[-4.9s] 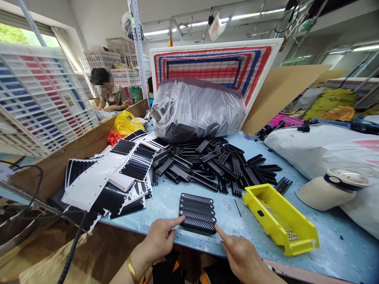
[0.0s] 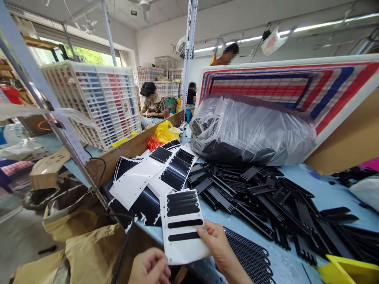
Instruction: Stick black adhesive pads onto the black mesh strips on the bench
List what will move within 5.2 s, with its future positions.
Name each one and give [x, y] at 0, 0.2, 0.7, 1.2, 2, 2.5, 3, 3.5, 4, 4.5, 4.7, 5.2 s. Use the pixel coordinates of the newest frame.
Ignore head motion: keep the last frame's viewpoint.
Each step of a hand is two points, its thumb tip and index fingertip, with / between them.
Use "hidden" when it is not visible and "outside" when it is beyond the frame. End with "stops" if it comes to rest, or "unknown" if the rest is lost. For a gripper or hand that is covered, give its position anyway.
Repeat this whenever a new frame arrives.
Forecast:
white backing sheet with black pads: [184, 226] [184, 237] [184, 232] [180, 227] [184, 228] [181, 218] stops
black adhesive pad: [184, 236] [183, 241] [186, 238] [189, 244] [205, 242] outside outside outside outside [240, 281] [237, 278] [234, 276]
black adhesive pad: [185, 223] [184, 228] [185, 225] [185, 231] [186, 224] [183, 216] stops
left hand: [165, 251]/[165, 255] [168, 244]/[166, 245] [171, 239]/[175, 246] [184, 246]/[179, 262] [175, 236]/[174, 243] [180, 237]/[176, 247] [227, 277]/outside outside [220, 280]/[215, 266] [220, 273]/[223, 268] [223, 274]/[225, 265] [224, 274]/[225, 267]
right hand: [195, 227]/[191, 230] [195, 232]/[189, 232] [191, 247]/[187, 243] [177, 250]/[176, 250] [215, 244]/[208, 243] outside/[287, 283] unknown

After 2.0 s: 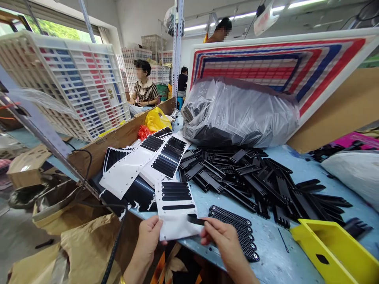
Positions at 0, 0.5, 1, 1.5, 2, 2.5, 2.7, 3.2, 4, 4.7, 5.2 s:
white backing sheet with black pads: [177, 210] [174, 201] stops
black adhesive pad: [196, 220] [271, 254] [224, 264] [226, 274] [243, 259] [227, 248] [225, 246] stops
left hand: [168, 218]/[168, 224] [173, 218]/[169, 227] [216, 247]/[208, 254] [227, 263]/[218, 267] [210, 250]/[206, 239] [210, 244]/[213, 239] [212, 244]/[215, 237] [214, 244]/[215, 239] [216, 236]/[214, 240] stops
right hand: [205, 220]/[199, 221] [282, 260]/[267, 246] unknown

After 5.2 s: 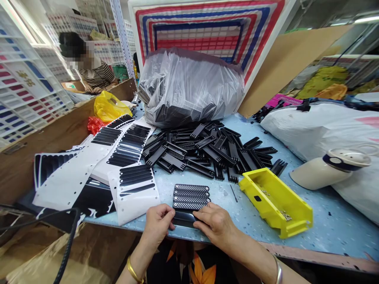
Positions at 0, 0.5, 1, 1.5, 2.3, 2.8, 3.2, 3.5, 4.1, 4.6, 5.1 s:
black adhesive pad: [186, 217] [186, 217] [189, 217] [195, 219] [203, 219] [199, 218] [193, 219] stops
left hand: [176, 210]/[175, 216] [176, 210]/[175, 217] [177, 210]/[175, 217] [177, 211]/[175, 216] [194, 222]/[197, 223] [186, 217]/[190, 219] [179, 209]/[175, 216] stops
right hand: [195, 221]/[191, 218] [196, 223]/[193, 218] [204, 221]/[200, 217] [221, 229]/[215, 220] [212, 226]/[207, 220] [212, 215]/[211, 220] [210, 218]/[213, 225] stops

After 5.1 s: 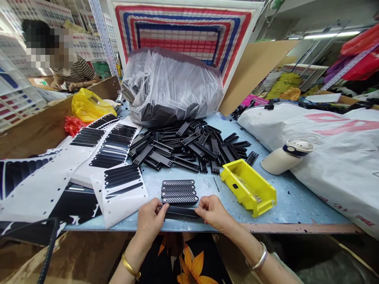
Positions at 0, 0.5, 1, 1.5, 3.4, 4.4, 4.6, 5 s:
black adhesive pad: [124, 190] [124, 190] [124, 190] [124, 190] [125, 188] [124, 197] [125, 196] [141, 181]
left hand: [167, 203]/[162, 213] [166, 203]/[162, 213] [167, 203]/[162, 214] [169, 209]/[163, 219] [110, 198]/[104, 193] [119, 195]/[118, 203] [120, 195]/[118, 204] [109, 192]/[108, 201]
right hand: [195, 209]/[201, 213] [195, 210]/[202, 214] [195, 209]/[203, 214] [186, 206]/[196, 212] [176, 198]/[173, 195] [120, 202]/[121, 201] [120, 200]/[123, 198] [140, 175]/[146, 182]

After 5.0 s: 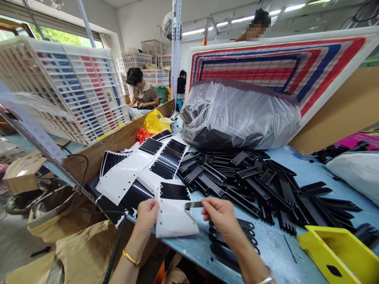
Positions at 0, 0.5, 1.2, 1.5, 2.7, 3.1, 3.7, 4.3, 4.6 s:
black adhesive pad: [195, 205] [232, 238] [241, 264] [240, 267] [245, 240] [238, 244] [228, 240] stops
left hand: [162, 202]/[160, 210] [186, 214]/[184, 223] [232, 257]/[223, 254] [230, 259]/[223, 256] [220, 247]/[217, 241] [210, 235]/[212, 229] [213, 235]/[215, 230] stops
right hand: [198, 199]/[199, 208] [263, 251]/[250, 240] [264, 278]/[250, 264] outside/[252, 278] [263, 253]/[254, 250] [256, 255]/[248, 251] [249, 251]/[241, 246] [247, 251]/[243, 253] [247, 251]/[241, 252]

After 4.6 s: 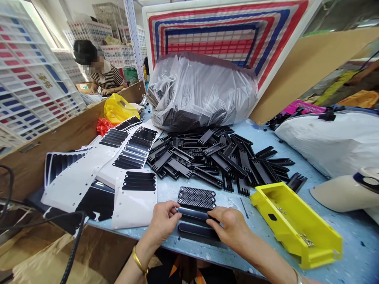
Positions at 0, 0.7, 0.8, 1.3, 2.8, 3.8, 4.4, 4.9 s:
left hand: [180, 214]/[182, 209] [180, 210]/[180, 211] [179, 209]/[179, 212] [182, 206]/[180, 214] [182, 206]/[180, 215] [182, 206]/[179, 214] [186, 214]/[181, 215] [188, 219]/[179, 218]
right hand: [210, 219]/[206, 220] [210, 220]/[207, 222] [210, 219]/[207, 223] [208, 220]/[205, 221] [209, 220]/[204, 218] [220, 226]/[213, 213] [204, 213]/[212, 217] [206, 213]/[210, 216]

